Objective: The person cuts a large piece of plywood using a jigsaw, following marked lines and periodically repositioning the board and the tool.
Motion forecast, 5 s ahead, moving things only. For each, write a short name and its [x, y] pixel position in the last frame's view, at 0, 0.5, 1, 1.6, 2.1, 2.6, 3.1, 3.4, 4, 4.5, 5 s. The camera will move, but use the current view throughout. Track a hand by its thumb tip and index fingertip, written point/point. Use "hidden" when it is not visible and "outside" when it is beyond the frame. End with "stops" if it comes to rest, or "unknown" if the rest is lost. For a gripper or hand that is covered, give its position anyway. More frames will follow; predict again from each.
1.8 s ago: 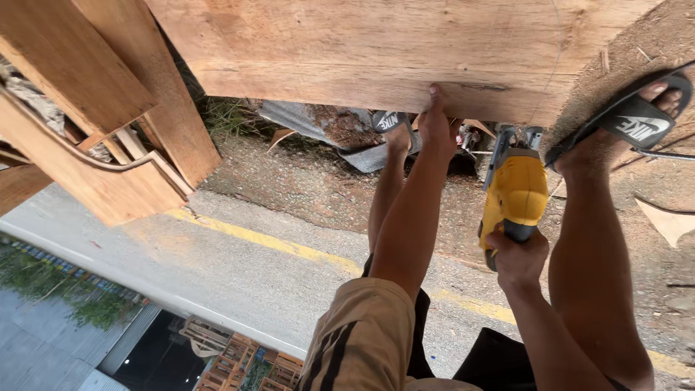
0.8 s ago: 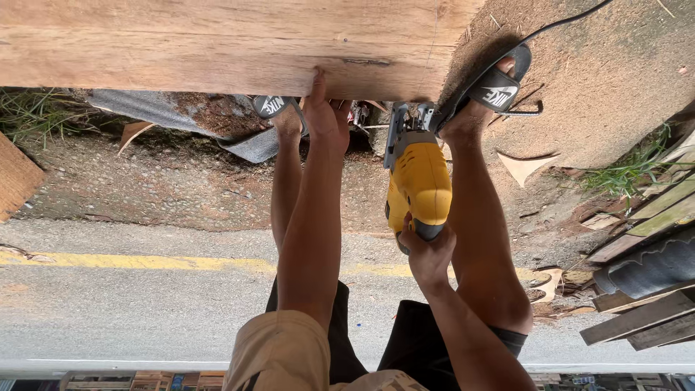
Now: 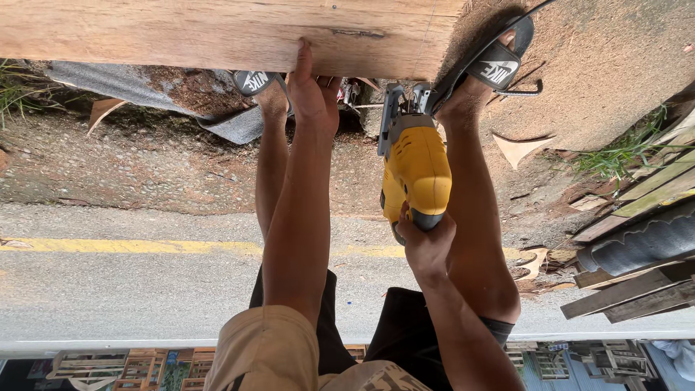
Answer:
yellow electric jigsaw: [417, 165] [416, 160] [415, 161] [418, 152] [415, 146] [415, 135] [423, 121] [429, 111] [438, 93] [445, 77] [457, 53]
large plywood sheet: [250, 33] [257, 40] [258, 44] [262, 47] [272, 50] [265, 34] [273, 31] [273, 30] [287, 22] [299, 13] outside
left hand: [300, 48]/[309, 41] [303, 51]/[307, 44] [303, 52]/[308, 43] [307, 50]/[310, 44] [310, 50]/[319, 49] [312, 45]/[326, 49] [317, 42]/[333, 58] [316, 40]/[332, 55] [303, 42]/[334, 57] [302, 38]/[333, 59] [301, 37]/[325, 43]
right hand: [404, 221]/[407, 209] [403, 217]/[406, 206] [402, 212]/[405, 205] [406, 205]/[409, 196] [402, 202]/[404, 188] [399, 198]/[408, 178] [407, 192]/[417, 154] [413, 187]/[421, 158] [428, 173]/[434, 150] [435, 160]/[443, 132] [453, 145]/[460, 112]

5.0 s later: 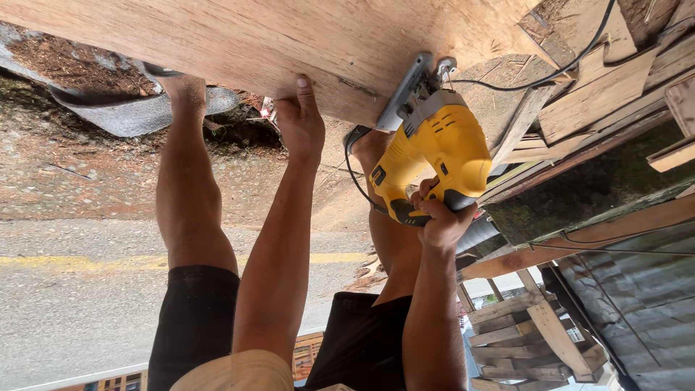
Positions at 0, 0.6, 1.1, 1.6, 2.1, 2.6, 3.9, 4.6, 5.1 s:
yellow electric jigsaw: [441, 143] [453, 131] [459, 122] [472, 107] [484, 93] [480, 85] [469, 32] [463, 4] outside
large plywood sheet: [320, 41] [346, 35] [361, 26] [379, 14] outside outside outside outside outside
left hand: [302, 78]/[311, 84] [304, 76]/[304, 80] [307, 76]/[307, 87] [308, 76]/[308, 89] [305, 75]/[304, 85] [304, 75]/[303, 88] [300, 68]/[297, 85] stops
right hand: [429, 204]/[436, 183] [447, 197]/[452, 174] [456, 190]/[462, 164] [474, 181]/[476, 154] [489, 169]/[488, 142] [493, 162]/[487, 134] [494, 120]/[484, 98] [496, 96]/[487, 72] [488, 91]/[471, 66]

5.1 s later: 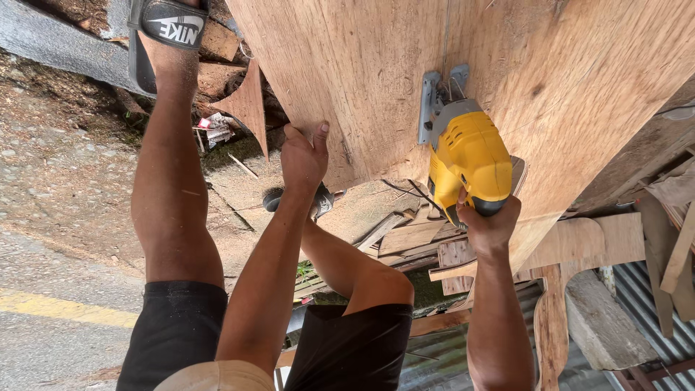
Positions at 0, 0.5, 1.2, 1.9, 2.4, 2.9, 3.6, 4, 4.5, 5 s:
yellow electric jigsaw: [468, 150] [469, 141] [475, 129] [475, 119] [462, 123] [454, 115] [484, 154] [477, 148] [473, 137] [475, 129]
large plywood sheet: [456, 49] [453, 36] [460, 17] [458, 6] outside outside outside outside outside outside
left hand: [327, 124]/[301, 132] [327, 124]/[300, 131] [328, 127]/[304, 135] [324, 115]/[310, 121] [306, 94]/[301, 101] [260, 7]/[261, 20] [265, 42]/[249, 53] [258, 44]/[256, 58] [267, 25]/[256, 39] [267, 23]/[248, 36]
right hand: [465, 208]/[465, 192] [468, 200]/[469, 184] [472, 192]/[474, 171] [468, 179]/[472, 165] [454, 193]/[464, 176] [445, 196]/[454, 174] [482, 218]/[489, 206] [475, 208]/[481, 201] [469, 193]/[475, 189] [469, 188]/[476, 183]

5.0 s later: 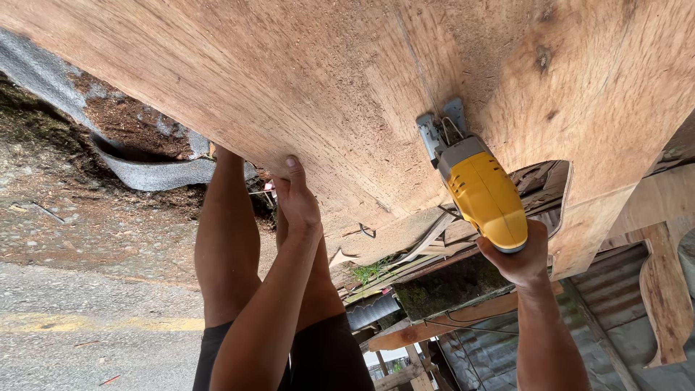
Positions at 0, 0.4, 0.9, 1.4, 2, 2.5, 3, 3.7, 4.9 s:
yellow electric jigsaw: [479, 184] [478, 180] [479, 176] [479, 171] [478, 162] [477, 155] [472, 148] [467, 139] [467, 130]
large plywood sheet: [413, 76] [409, 76] [415, 70] [414, 65] [415, 58] [414, 49] [413, 43] [410, 29] [410, 18]
right hand: [481, 239]/[487, 232] [481, 235]/[486, 224] [482, 231]/[486, 221] [482, 227]/[487, 215] [483, 224]/[486, 209] [480, 220]/[483, 204] [476, 214]/[479, 196] [472, 209]/[474, 193] [471, 205]/[475, 188]

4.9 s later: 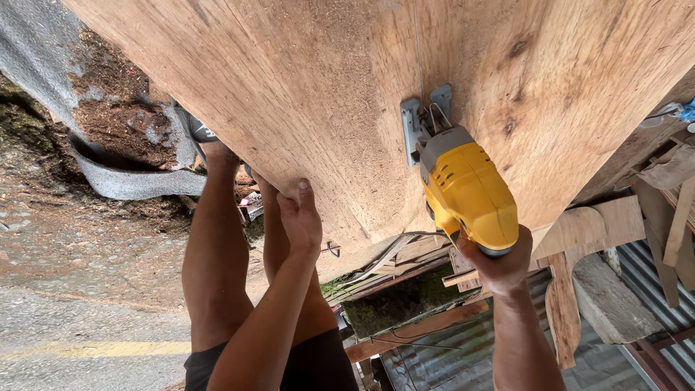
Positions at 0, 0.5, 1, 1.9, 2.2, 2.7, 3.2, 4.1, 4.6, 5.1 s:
yellow electric jigsaw: [465, 180] [465, 193] [459, 190] [462, 182] [462, 178] [462, 175] [465, 178] [463, 175] [463, 169] [461, 162]
large plywood sheet: [418, 81] [416, 90] [412, 86] [411, 85] [410, 82] [408, 73] [409, 73] [407, 72] [405, 65] [406, 50]
left hand: [304, 180]/[289, 181] [305, 181]/[277, 176] [268, 167]/[278, 161] [270, 164]/[277, 161] [270, 166]/[276, 161] [269, 164]/[276, 160] [268, 162]/[277, 162] [269, 162]/[269, 158] [269, 159]/[248, 158] [266, 156]/[246, 151]
right hand: [465, 240]/[469, 227] [461, 250]/[464, 236] [457, 243]/[463, 236] [459, 236]/[467, 232] [460, 235]/[467, 230] [460, 232]/[465, 225] [462, 237]/[467, 234] [461, 233]/[468, 228] [462, 228]/[468, 223] [461, 223]/[468, 222]

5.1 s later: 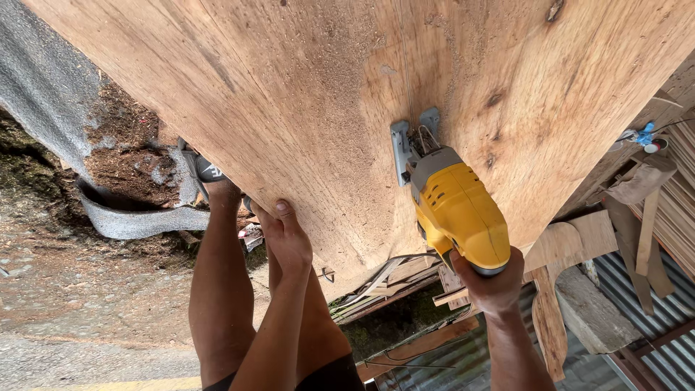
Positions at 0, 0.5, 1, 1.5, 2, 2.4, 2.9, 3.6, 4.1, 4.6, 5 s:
yellow electric jigsaw: [455, 201] [456, 195] [456, 178] [460, 169] [459, 160] [458, 157] [458, 147] [456, 132] [455, 115] [454, 100] [456, 85]
large plywood sheet: [402, 103] [402, 94] [429, 74] [429, 65] [433, 57] [427, 56] [427, 49] [426, 46] [422, 45] [422, 39] [414, 32]
left hand: [279, 199]/[255, 192] [280, 203]/[274, 194] [285, 200]/[286, 200] [284, 200]/[287, 202] [286, 198]/[294, 206] [286, 197]/[297, 208] [284, 196]/[294, 206] [283, 195]/[294, 210] [282, 195]/[292, 209] stops
right hand: [457, 255]/[464, 254] [458, 248]/[463, 237] [459, 233]/[462, 232] [462, 223]/[466, 216] [462, 219]/[466, 211] [463, 215]/[466, 206] [462, 206]/[468, 196] [460, 194]/[465, 183] [461, 186]/[467, 169] [463, 177]/[468, 158] [464, 164]/[470, 148]

